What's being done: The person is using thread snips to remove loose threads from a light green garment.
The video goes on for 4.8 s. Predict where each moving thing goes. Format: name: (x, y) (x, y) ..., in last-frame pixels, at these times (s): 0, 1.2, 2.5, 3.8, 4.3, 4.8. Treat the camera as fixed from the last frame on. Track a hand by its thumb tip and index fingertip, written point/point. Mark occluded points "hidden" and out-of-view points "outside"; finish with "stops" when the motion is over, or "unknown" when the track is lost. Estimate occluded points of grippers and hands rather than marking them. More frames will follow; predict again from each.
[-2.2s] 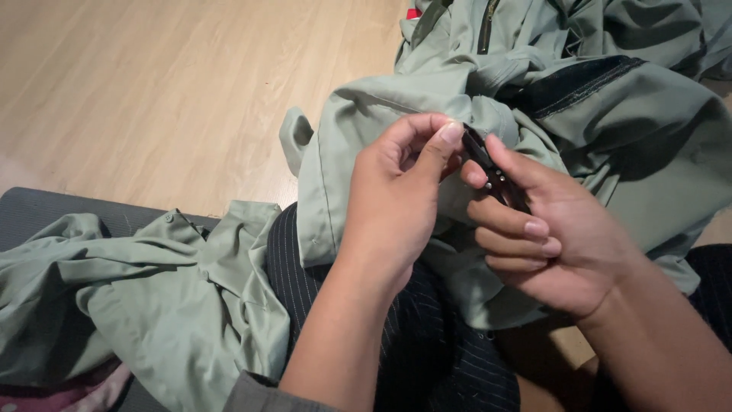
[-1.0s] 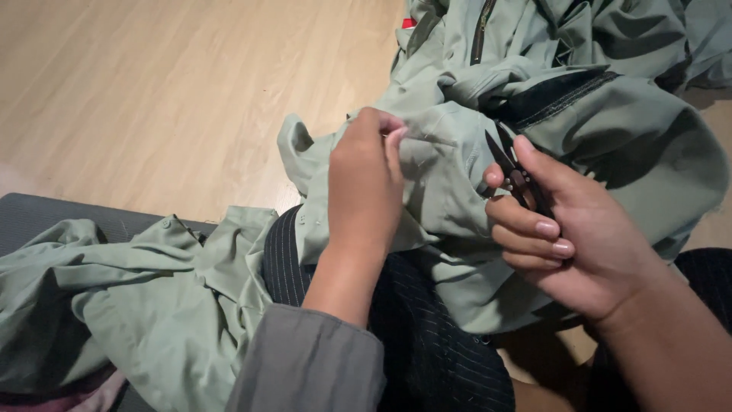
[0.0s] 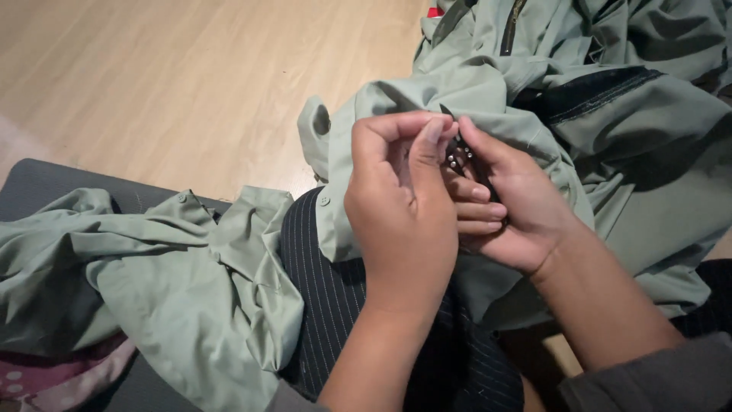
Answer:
black thread snips: (463, 154) (454, 169) (610, 178) (628, 174) (628, 172) (620, 173)
light green garment with black strip: (509, 166) (504, 171) (524, 172) stops
left hand: (428, 127)/(430, 127) (361, 130)/(362, 136) (472, 115)/(471, 100) (404, 67)/(417, 66) (494, 88)/(493, 88) (489, 82)/(495, 93)
right hand: (460, 120)/(444, 152) (452, 135)/(435, 177) (617, 146)/(584, 184) (632, 142)/(595, 179) (633, 141)/(594, 180) (624, 142)/(587, 178)

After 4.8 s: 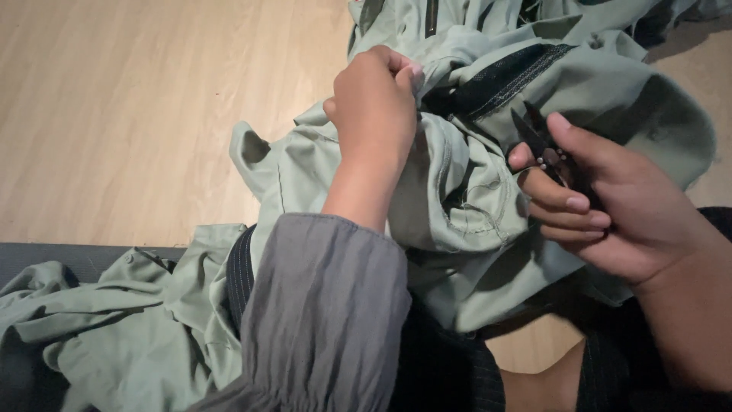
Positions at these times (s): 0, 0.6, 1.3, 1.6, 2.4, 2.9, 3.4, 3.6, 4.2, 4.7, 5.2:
black thread snips: (551, 157) (505, 173) (491, 167) (488, 165) (479, 164) (518, 157) (486, 146) (466, 130) (475, 144) (496, 146) (599, 111)
light green garment with black strip: (467, 166) (462, 183) (453, 187) (455, 184) (448, 187) (449, 188) (454, 188) (456, 189) (447, 181) (457, 183) (454, 183)
left hand: (406, 74)/(416, 85) (411, 139)/(414, 156) (418, 152)/(432, 162) (422, 153)/(434, 166) (413, 164)/(423, 175) (410, 166)/(423, 177) (370, 122)/(385, 129) (373, 61)/(390, 73) (318, 21)/(327, 46) (402, 120)/(391, 108) (296, 123)/(313, 128)
right hand: (550, 121)/(517, 168) (500, 136)/(463, 186) (488, 131)/(470, 178) (488, 126)/(470, 172) (480, 127)/(478, 165) (519, 117)/(502, 158) (482, 134)/(452, 161) (458, 142)/(452, 150) (454, 155)/(463, 141) (491, 159)/(496, 163) (598, 120)/(577, 125)

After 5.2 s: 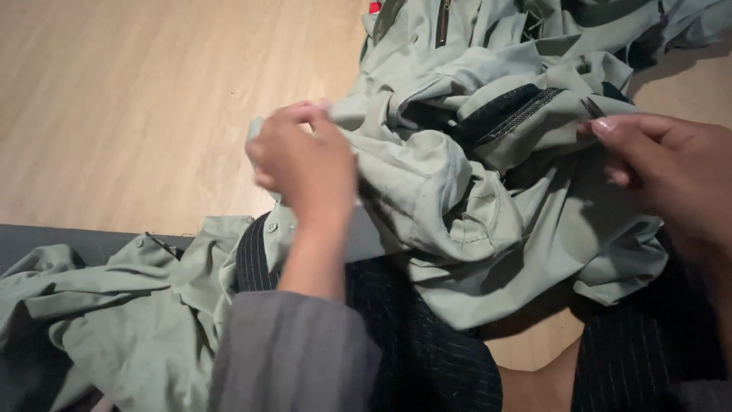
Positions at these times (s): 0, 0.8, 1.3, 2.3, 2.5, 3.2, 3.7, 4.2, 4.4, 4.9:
black thread snips: (599, 116) (622, 116) (600, 125) (667, 70) (679, 70) outside outside outside outside outside
light green garment with black strip: (463, 177) (479, 183) (482, 179) (468, 187) (466, 189) (485, 179) (480, 179) (487, 174) (480, 182) (486, 184)
left hand: (319, 115)/(333, 121) (467, 188)/(459, 175) (419, 140)/(423, 158) (464, 186)/(456, 160) (563, 182)/(531, 110) (705, 94)/(729, 83) (612, 148)/(631, 96) (618, 101)/(599, 113) (658, 82)/(635, 100) (468, 143)/(468, 123)
right hand: (598, 123)/(579, 128) (625, 124)/(599, 132) (588, 142)/(568, 151) (611, 80)/(604, 102) (616, 77)/(617, 107) (729, 87)/(706, 87) outside outside (692, 147)/(697, 141) (731, 139)/outside

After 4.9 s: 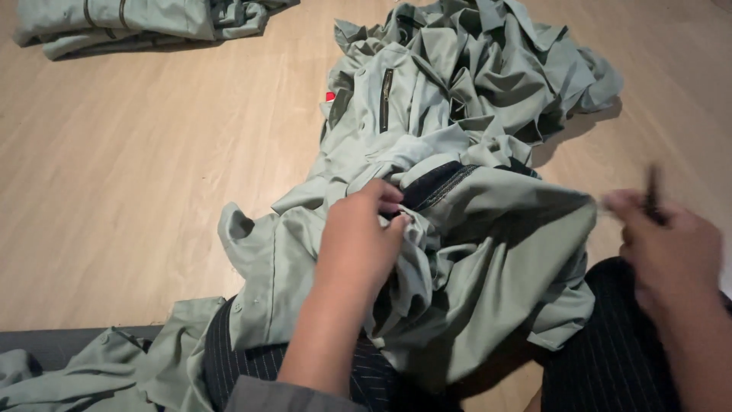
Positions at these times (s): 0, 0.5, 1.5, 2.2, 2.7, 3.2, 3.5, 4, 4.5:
black thread snips: (653, 204) (630, 205) (578, 208) (485, 239) (531, 214) (538, 187) (540, 211) (536, 220) (528, 249)
light green garment with black strip: (423, 252) (424, 247) (423, 252) (419, 253) (425, 235) (416, 226) (416, 233) (421, 237) (422, 244)
left hand: (403, 219)/(402, 201) (379, 234)/(380, 222) (392, 230)/(399, 230) (401, 291)/(383, 231) (385, 195)/(381, 223) (452, 250)/(431, 217) (436, 225)/(424, 228) (344, 185)/(362, 146) (406, 260)/(420, 263)
right hand: (610, 196)/(614, 196) (680, 172)/(685, 171) (549, 208)/(523, 203) (453, 240)/(454, 243) (498, 208)/(510, 225) (507, 184)/(522, 199) (514, 183)/(532, 197) (514, 212)/(527, 228) (511, 264)/(516, 277)

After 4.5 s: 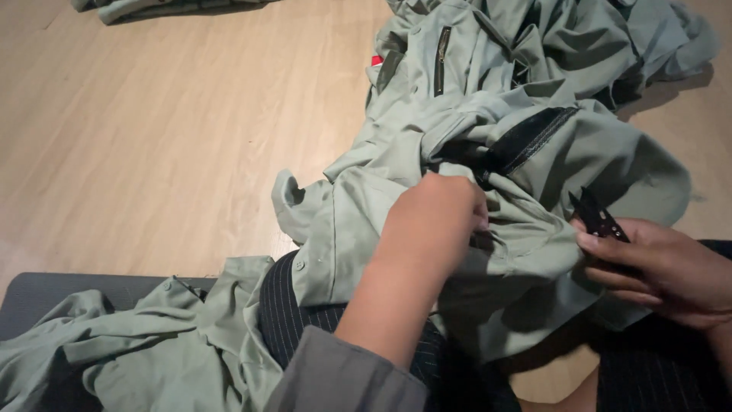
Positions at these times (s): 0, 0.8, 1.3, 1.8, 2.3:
black thread snips: (600, 223) (607, 221) (624, 179) (518, 248) (500, 258)
left hand: (465, 227)/(480, 231) (445, 229)/(475, 226) (428, 233)/(449, 216) (458, 218)/(460, 222) (461, 223)/(465, 229)
right hand: (579, 238)/(583, 253) (582, 231)/(591, 246) (629, 172)/(580, 209) (512, 219)/(492, 251) (493, 231)/(481, 266)

